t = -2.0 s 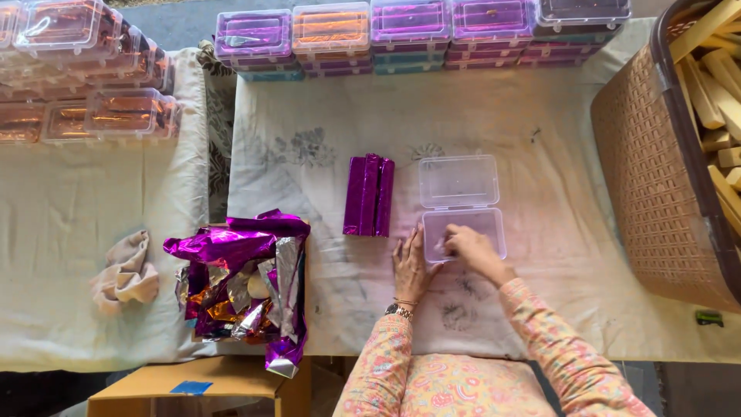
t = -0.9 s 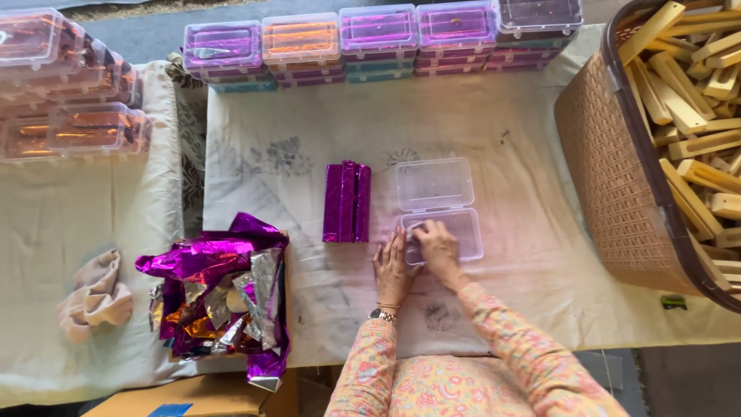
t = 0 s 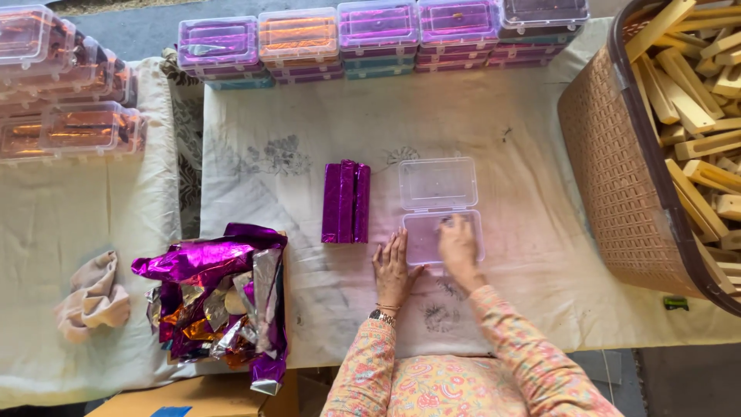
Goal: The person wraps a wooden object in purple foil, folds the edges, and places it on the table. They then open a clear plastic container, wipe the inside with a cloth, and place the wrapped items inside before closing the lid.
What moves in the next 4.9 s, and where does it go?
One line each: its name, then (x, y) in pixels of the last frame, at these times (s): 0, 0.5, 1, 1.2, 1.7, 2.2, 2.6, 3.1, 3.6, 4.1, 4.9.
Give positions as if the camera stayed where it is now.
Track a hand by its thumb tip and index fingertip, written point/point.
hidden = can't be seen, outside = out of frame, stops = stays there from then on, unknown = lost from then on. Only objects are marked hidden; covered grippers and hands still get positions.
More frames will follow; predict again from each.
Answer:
pale pink wiping cloth: (445, 224) (445, 225) (452, 234) (408, 228) (439, 236) (409, 228) (458, 243) (416, 227) (410, 226) (416, 234) (412, 244)
right hand: (443, 229)/(443, 227) (441, 240)/(440, 229) (455, 234)/(446, 232) (416, 238)/(408, 230) (441, 249)/(439, 242) (422, 235)/(413, 228) (468, 247)/(463, 249) (426, 235)/(414, 232) (412, 243)/(409, 235) (425, 239)/(415, 234) (418, 251)/(411, 243)

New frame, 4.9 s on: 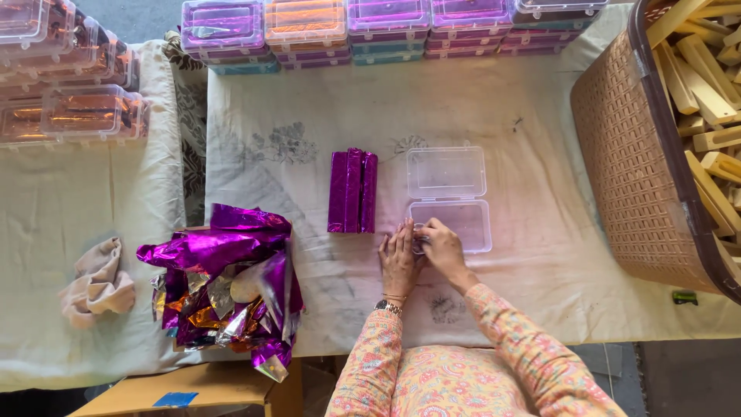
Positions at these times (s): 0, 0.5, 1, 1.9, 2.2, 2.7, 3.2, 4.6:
pale pink wiping cloth: (419, 235) (418, 216) (434, 233) (417, 234) (445, 215) (418, 217) (471, 197) (544, 202)
left hand: (428, 253)/(408, 221) (431, 257)/(407, 220) (434, 257)/(410, 221) (429, 257)/(408, 221) (429, 256)/(407, 220) (429, 255)/(408, 221) (432, 254)/(408, 220) (347, 193)/(337, 176)
right hand: (424, 242)/(418, 234) (426, 225)/(418, 222) (445, 236)/(435, 235) (419, 240)/(419, 236) (452, 215)/(443, 211) (421, 229)/(414, 223) (484, 206)/(475, 200) (457, 240)/(470, 216)

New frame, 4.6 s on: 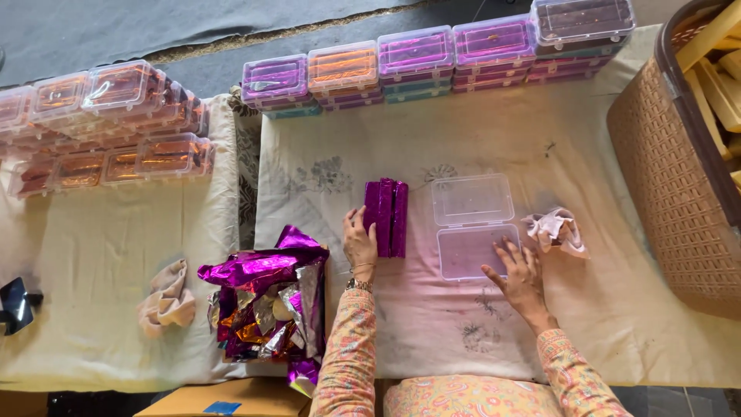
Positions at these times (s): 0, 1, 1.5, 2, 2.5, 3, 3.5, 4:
purple foil-wrapped bar: (372, 217) (358, 215) (356, 212) (391, 219) (479, 259) (482, 260) (484, 265) (475, 270)
left hand: (373, 223)/(364, 208) (353, 223)/(346, 211) (361, 224)/(351, 214) (377, 225)/(374, 213) (466, 256)/(471, 246) (478, 267)/(473, 249) (473, 269)/(475, 255) (467, 268)/(468, 262)
right hand: (483, 269)/(496, 245) (482, 268)/(493, 245) (482, 268)/(495, 245) (485, 268)/(501, 242) (495, 270)/(501, 230) (498, 267)/(497, 246) (499, 266)/(498, 251) (488, 271)/(493, 262)

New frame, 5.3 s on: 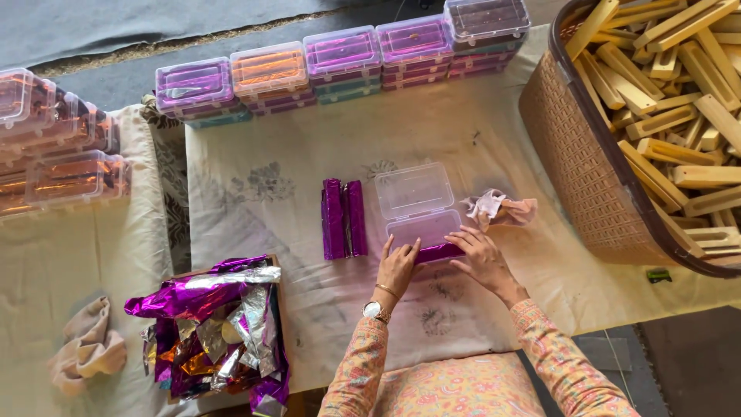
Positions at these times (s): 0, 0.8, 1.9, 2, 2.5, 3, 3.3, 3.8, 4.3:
purple foil-wrapped bar: (332, 219) (332, 219) (338, 211) (339, 211) (345, 213) (336, 224) (407, 240) (441, 233) (439, 223)
left hand: (423, 266)/(420, 238) (427, 263)/(421, 238) (341, 216)/(309, 214) (341, 215)/(310, 214) (342, 216)/(330, 217) (321, 228)/(318, 227) (386, 243)/(391, 241) (434, 253)/(427, 240) (435, 242)/(434, 224)
right hand: (450, 266)/(447, 237) (455, 259)/(451, 240) (455, 259)/(451, 238) (457, 258)/(454, 238) (460, 258)/(458, 238) (458, 264)/(459, 235) (433, 243)/(440, 213) (448, 236)/(459, 206) (481, 230)/(489, 212)

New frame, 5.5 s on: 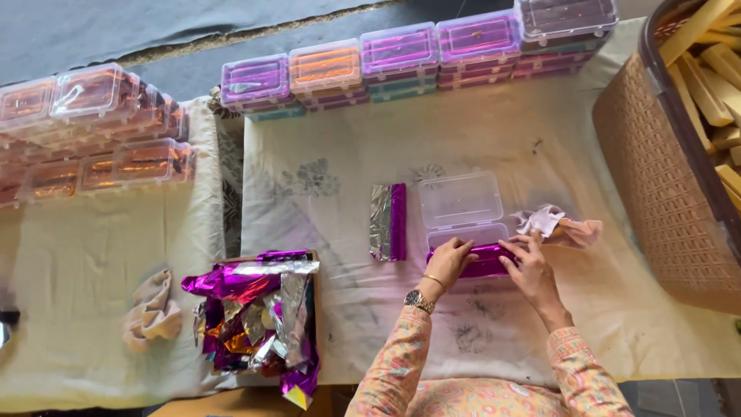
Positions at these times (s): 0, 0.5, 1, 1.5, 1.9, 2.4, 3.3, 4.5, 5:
purple foil-wrapped bar: (393, 222) (393, 222) (393, 222) (393, 222) (394, 222) (397, 215) (472, 274) (474, 245) (475, 243)
left hand: (480, 260)/(473, 244) (474, 256)/(473, 246) (474, 250)/(477, 238) (399, 226)/(381, 217) (408, 220)/(363, 216) (399, 220)/(389, 213) (468, 280)/(471, 271) (473, 254)/(472, 236) (467, 251)/(467, 234)
right hand: (502, 259)/(500, 242) (501, 252)/(500, 243) (506, 247)/(526, 221) (505, 247)/(516, 227) (503, 250)/(512, 230) (505, 247)/(512, 228) (483, 295)/(480, 272) (481, 251)/(484, 236) (499, 247)/(491, 232)

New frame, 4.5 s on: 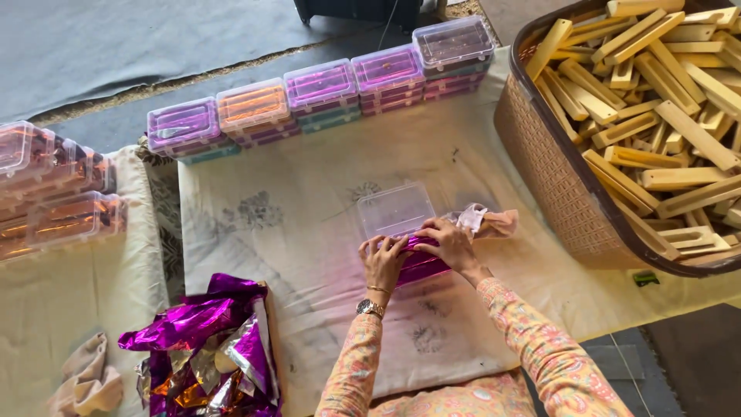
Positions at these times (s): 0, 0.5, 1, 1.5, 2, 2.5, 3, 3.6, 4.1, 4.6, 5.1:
left hand: (412, 251)/(408, 235) (407, 250)/(404, 234) (404, 246)/(399, 235) (376, 247)/(373, 243) (379, 256)/(368, 242) (371, 262)/(363, 250) (379, 266)/(367, 252) (373, 266)/(359, 256) (370, 263)/(369, 246) (372, 265)/(364, 255) (366, 261)/(364, 256)
right hand: (417, 247)/(419, 233) (433, 241)/(424, 228) (432, 239)/(430, 227) (436, 235)/(433, 225) (442, 233)/(441, 218) (447, 238)/(443, 228) (440, 239)/(437, 216) (439, 239)/(439, 225) (436, 238)/(433, 233) (443, 239)/(442, 232) (443, 238)/(439, 232)

